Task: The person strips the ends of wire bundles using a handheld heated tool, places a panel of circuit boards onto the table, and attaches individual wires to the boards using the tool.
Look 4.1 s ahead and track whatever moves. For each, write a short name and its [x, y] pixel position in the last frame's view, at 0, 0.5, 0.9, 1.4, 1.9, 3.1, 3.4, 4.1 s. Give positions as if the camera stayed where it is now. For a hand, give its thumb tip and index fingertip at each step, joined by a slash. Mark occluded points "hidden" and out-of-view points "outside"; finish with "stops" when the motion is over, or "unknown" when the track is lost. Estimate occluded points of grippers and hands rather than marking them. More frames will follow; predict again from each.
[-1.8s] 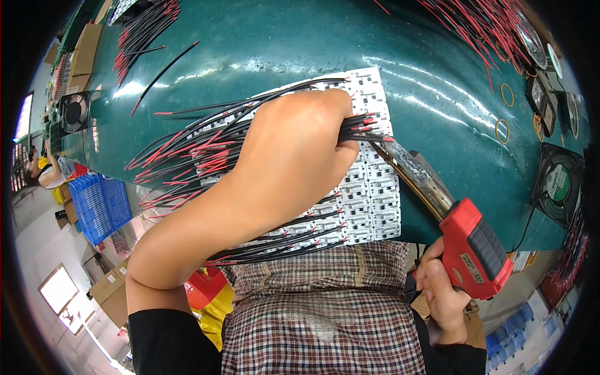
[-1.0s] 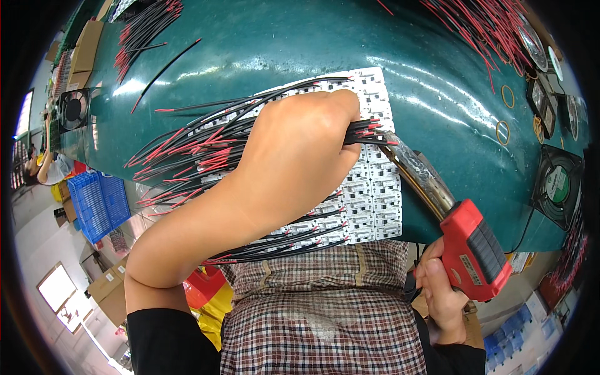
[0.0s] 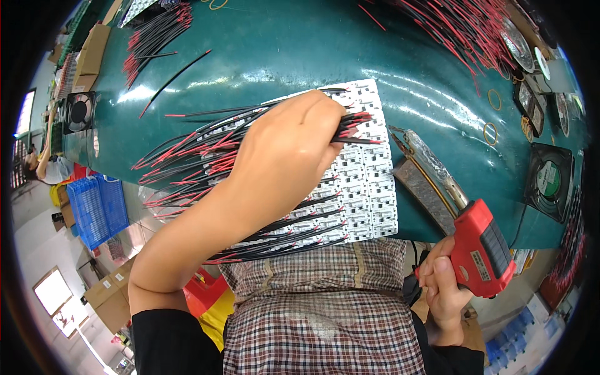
red soldering gun: [476, 232] [479, 231] [479, 234] [470, 233] [458, 237] [454, 234] [461, 236] [474, 240]
bundle of black and red wires: [343, 127] [106, 196] [130, 153] [298, 153] [343, 147] [351, 129] [354, 130] [341, 117]
left hand: [337, 127]/[334, 115] [89, 179]/[106, 152] [125, 138]/[153, 112] [301, 171]/[291, 149] [345, 153]/[337, 141] [350, 141]/[338, 135] [351, 142]/[336, 136] [340, 127]/[332, 117]
right hand: [437, 257]/[435, 255] [441, 254]/[439, 252] [444, 253]/[442, 255] [434, 256]/[432, 255] [424, 259]/[425, 248] [420, 258]/[424, 251] [425, 260]/[427, 256] [436, 262]/[438, 250]

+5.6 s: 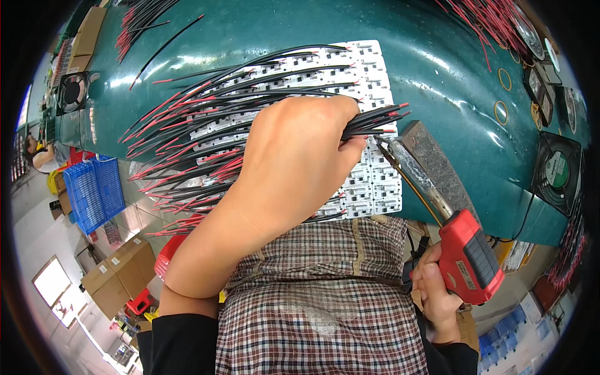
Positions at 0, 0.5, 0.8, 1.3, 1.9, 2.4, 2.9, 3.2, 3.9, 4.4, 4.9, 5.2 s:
red soldering gun: [462, 242] [461, 243] [469, 242] [475, 254] [457, 252] [459, 253] [462, 254] [457, 254] [470, 256] [471, 262] stops
bundle of black and red wires: [356, 125] [358, 125] [357, 122] [355, 126] [355, 152] [361, 145] [353, 138] [353, 138] [349, 127] [334, 132] [333, 130] [345, 154]
left hand: [356, 141]/[343, 124] [357, 139]/[341, 129] [358, 138]/[341, 127] [349, 124]/[347, 113] [355, 159]/[343, 147] [351, 157]/[345, 145] [356, 152]/[344, 144] [355, 153]/[346, 145] [345, 140]/[344, 130] [356, 132]/[349, 125] [358, 135]/[347, 135] [359, 151]/[352, 144]
right hand: [421, 264]/[428, 255] [422, 265]/[430, 261] [430, 263]/[433, 259] [435, 274]/[439, 266] [419, 273]/[426, 265] [422, 273]/[426, 269] [422, 277]/[427, 271] [419, 274]/[424, 272] [429, 277]/[434, 267] [433, 280]/[436, 270] [432, 280]/[435, 270] [429, 284]/[433, 273]

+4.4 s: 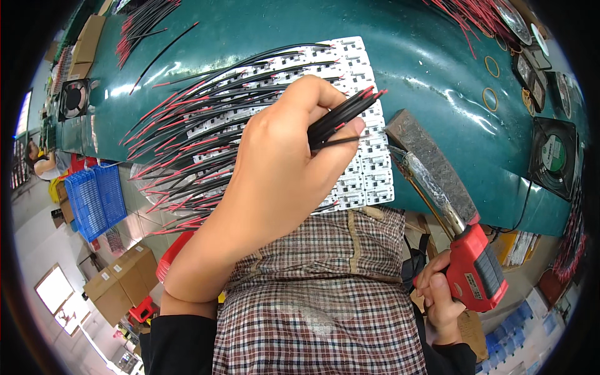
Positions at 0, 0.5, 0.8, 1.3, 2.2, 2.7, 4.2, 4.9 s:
red soldering gun: [471, 253] [469, 255] [469, 258] [451, 257] [450, 254] [450, 257] [455, 268] [448, 261]
bundle of black and red wires: [323, 127] [324, 125] [336, 147] [348, 164] [345, 149] [346, 149] [345, 175] [346, 172]
left hand: [345, 125]/[338, 119] [348, 128]/[337, 130] [349, 143]/[342, 137] [348, 168]/[338, 160] [346, 163]/[334, 150] [349, 164]/[332, 157] [345, 182]/[334, 176] [350, 181]/[337, 172]
right hand: [433, 273]/[436, 264] [432, 273]/[435, 264] [429, 278]/[433, 267] [412, 280]/[419, 264] [410, 277]/[416, 269] [411, 279]/[420, 278] [416, 291]/[424, 270] [408, 287]/[412, 275]

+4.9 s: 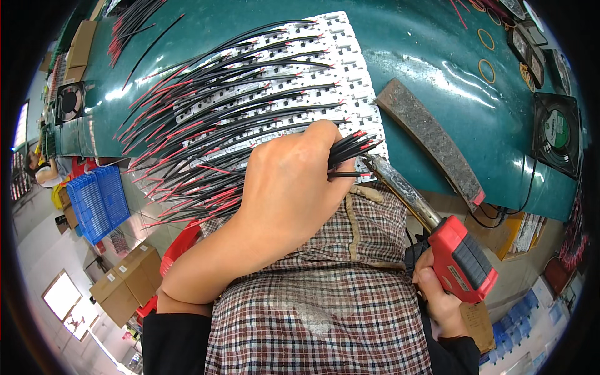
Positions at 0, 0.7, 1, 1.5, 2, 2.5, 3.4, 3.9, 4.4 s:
red soldering gun: [454, 246] [454, 249] [467, 250] [505, 264] [467, 264] [453, 256] [456, 259] [510, 241] [462, 163]
bundle of black and red wires: [339, 152] [340, 141] [341, 141] [330, 131] [329, 168] [344, 169] [345, 160] [336, 133] [221, 52]
white circuit board panel with wires: [280, 100] [280, 100] [280, 100] [280, 100] [280, 100] [280, 100] [280, 100] [280, 100] [281, 115]
left hand: [344, 161]/[330, 152] [343, 152]/[330, 147] [344, 151]/[330, 149] [340, 143]/[332, 137] [337, 171]/[326, 168] [347, 175]/[332, 170] [342, 171]/[334, 163] [326, 146]/[328, 136] [238, 92]/[224, 43]
right hand: [412, 275]/[416, 262] [416, 275]/[418, 266] [425, 275]/[435, 270] [463, 267]/[466, 262] [423, 287]/[432, 276] [414, 281]/[418, 271] [419, 281]/[429, 281] [473, 252]/[472, 240] [446, 178]/[483, 165]

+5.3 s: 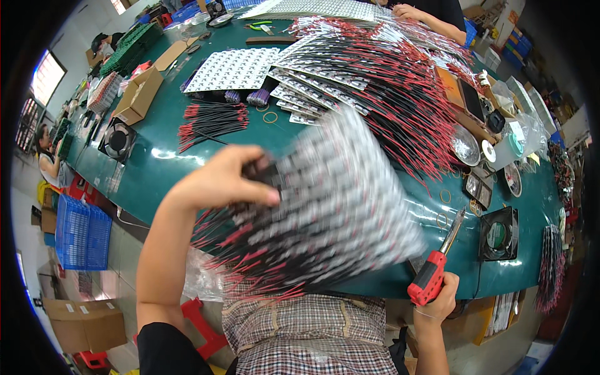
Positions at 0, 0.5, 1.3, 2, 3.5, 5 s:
red soldering gun: [431, 270] [428, 268] [428, 271] [424, 268] [442, 269] [384, 261]
bundle of black and red wires: [255, 172] [261, 126] [213, 116] [197, 101] [262, 284] [265, 213]
white circuit board panel with wires: [328, 202] [335, 69] [344, 74] [344, 74] [344, 74] hidden
bare white circuit board panel: [234, 70] [234, 70] [231, 63] [229, 60] [338, 241] [338, 241]
dark grey rectangular block: [416, 267] [416, 267] [416, 267] [416, 267] [404, 257] hidden
left hand: [273, 200]/[265, 175] [323, 73]/[305, 92] [205, 69]/[204, 74] [198, 62]/[200, 69] [305, 291]/[303, 253] [277, 211]/[269, 208]
right hand: [424, 280]/[440, 275] [418, 279]/[439, 273] [421, 279]/[437, 275] [417, 277]/[435, 275] [420, 279]/[442, 269] [353, 291]/[362, 270]

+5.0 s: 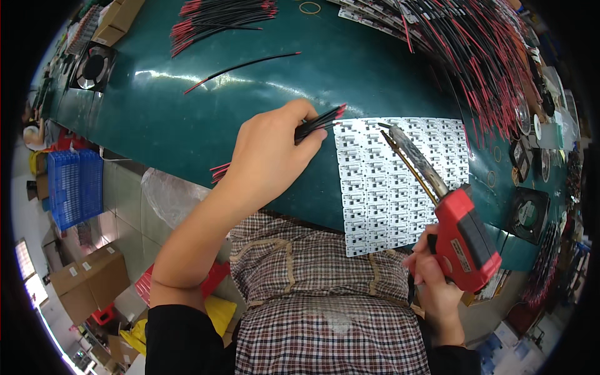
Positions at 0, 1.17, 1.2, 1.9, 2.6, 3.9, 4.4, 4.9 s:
red soldering gun: [458, 223] [434, 198] [434, 198] [437, 199] [444, 202] [439, 216] [433, 213] [437, 216]
bundle of black and red wires: [302, 131] [310, 113] [310, 114] [314, 106] [318, 105] [315, 130] [316, 126] [315, 124]
right hand: [422, 258]/[425, 226] [402, 229]/[402, 225] [402, 229]/[402, 225] [404, 229]/[404, 228] [411, 229]/[408, 236] [403, 243]/[406, 230] [400, 239]/[399, 243] [403, 242]/[401, 248]

